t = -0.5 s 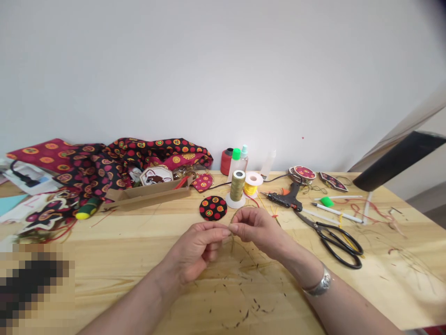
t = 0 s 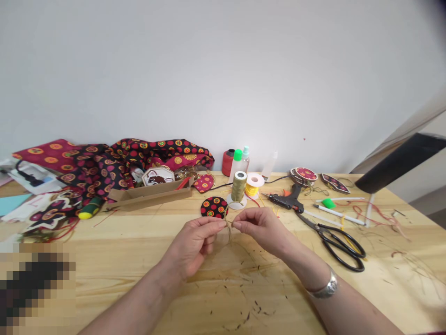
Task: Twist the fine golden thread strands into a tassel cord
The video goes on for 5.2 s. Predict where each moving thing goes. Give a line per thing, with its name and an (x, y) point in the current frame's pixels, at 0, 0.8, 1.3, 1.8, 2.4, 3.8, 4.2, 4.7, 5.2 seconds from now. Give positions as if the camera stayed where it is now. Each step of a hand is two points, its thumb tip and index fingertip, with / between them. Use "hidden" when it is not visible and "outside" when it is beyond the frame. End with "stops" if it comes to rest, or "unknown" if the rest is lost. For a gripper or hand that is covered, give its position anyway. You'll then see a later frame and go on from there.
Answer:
left hand: (225, 223)/(222, 225) (226, 221)/(226, 222) (222, 222)/(223, 227) (228, 224)/(229, 226) (235, 232)/(232, 247) (230, 226)/(231, 233) (230, 226)/(229, 237) (231, 227)/(232, 235) (231, 225)/(231, 227)
right hand: (234, 224)/(234, 230) (229, 236)/(223, 242) (229, 249)/(228, 255) (233, 215)/(228, 227) (235, 215)/(236, 224) (231, 230)/(226, 236) (233, 226)/(231, 230) (236, 224)/(234, 231) (238, 221)/(236, 228)

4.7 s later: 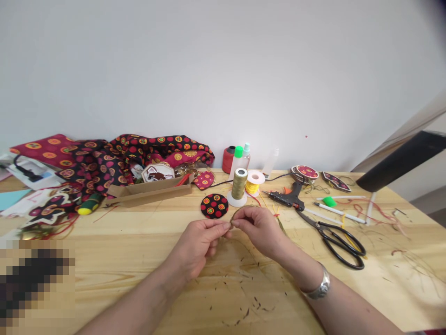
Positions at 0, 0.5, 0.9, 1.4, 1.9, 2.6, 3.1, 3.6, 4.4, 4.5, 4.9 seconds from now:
left hand: (231, 224)/(232, 232) (231, 222)/(230, 224) (232, 225)/(234, 228) (233, 229)/(238, 229) (230, 231)/(240, 229) (228, 226)/(227, 204) (232, 229)/(235, 218) (230, 223)/(232, 224) (230, 222)/(228, 226) (228, 222)/(227, 225) (225, 217)/(225, 221)

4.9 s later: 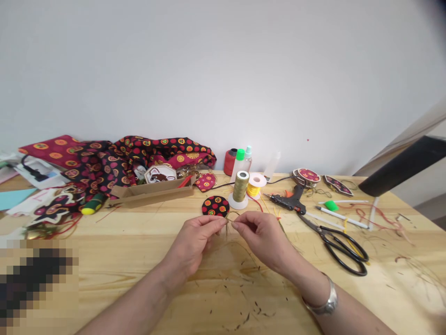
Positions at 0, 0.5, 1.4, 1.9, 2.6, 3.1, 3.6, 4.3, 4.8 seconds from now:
left hand: (227, 219)/(227, 223) (228, 221)/(229, 223) (232, 225)/(233, 233) (234, 227)/(233, 240) (231, 226)/(230, 236) (233, 226)/(233, 238) (233, 226)/(234, 234) (231, 224)/(234, 228) (229, 223)/(231, 227)
right hand: (236, 224)/(233, 232) (235, 243)/(229, 240) (236, 216)/(239, 225) (233, 215)/(231, 223) (231, 220)/(229, 234) (232, 221)/(234, 233) (233, 220)/(237, 233) (236, 224)/(236, 229) (239, 222)/(236, 225)

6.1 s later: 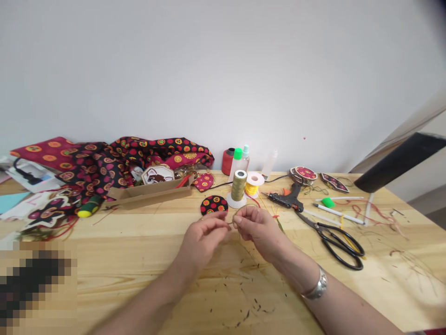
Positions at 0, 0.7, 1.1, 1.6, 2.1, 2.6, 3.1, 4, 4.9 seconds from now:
left hand: (227, 227)/(231, 232) (235, 229)/(238, 223) (230, 228)/(234, 236) (231, 225)/(230, 208) (234, 230)/(238, 225) (232, 228)/(233, 232) (232, 226)/(232, 231) (233, 231)/(234, 238) (229, 226)/(228, 233)
right hand: (234, 218)/(238, 223) (232, 225)/(231, 229) (233, 224)/(235, 228) (234, 225)/(235, 229) (233, 226)/(233, 230) (232, 225)/(234, 228) (231, 224)/(235, 227) (235, 229)/(240, 230) (235, 225)/(236, 229)

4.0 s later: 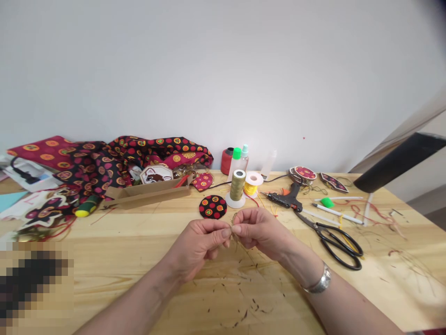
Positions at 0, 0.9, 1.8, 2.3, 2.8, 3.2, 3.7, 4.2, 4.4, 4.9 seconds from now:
golden thread cord: (231, 229) (229, 224) (224, 222) (226, 218) stops
left hand: (231, 231)/(232, 237) (227, 225)/(226, 232) (223, 218)/(225, 225) (222, 217)/(221, 224) (228, 221)/(229, 227) (228, 221)/(230, 226) (226, 221)/(227, 230) (226, 220)/(229, 226) (226, 220)/(228, 230) (225, 218)/(225, 226)
right hand: (233, 229)/(238, 229) (234, 225)/(234, 229) (228, 243)/(223, 245) (242, 223)/(236, 224) (234, 213)/(221, 217) (227, 229)/(222, 225) (227, 229)/(223, 210) (225, 230)/(223, 211) (224, 229)/(223, 213) (236, 228)/(226, 220)

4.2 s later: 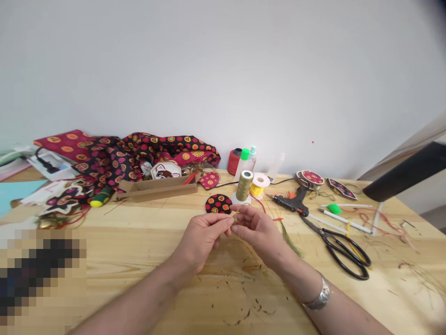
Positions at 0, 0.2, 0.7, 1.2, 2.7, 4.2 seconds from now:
right hand: (232, 228)/(230, 210) (231, 228)/(230, 212) (242, 227)/(232, 219) (232, 225)/(227, 222) (237, 219)/(240, 225) (240, 216)/(244, 222)

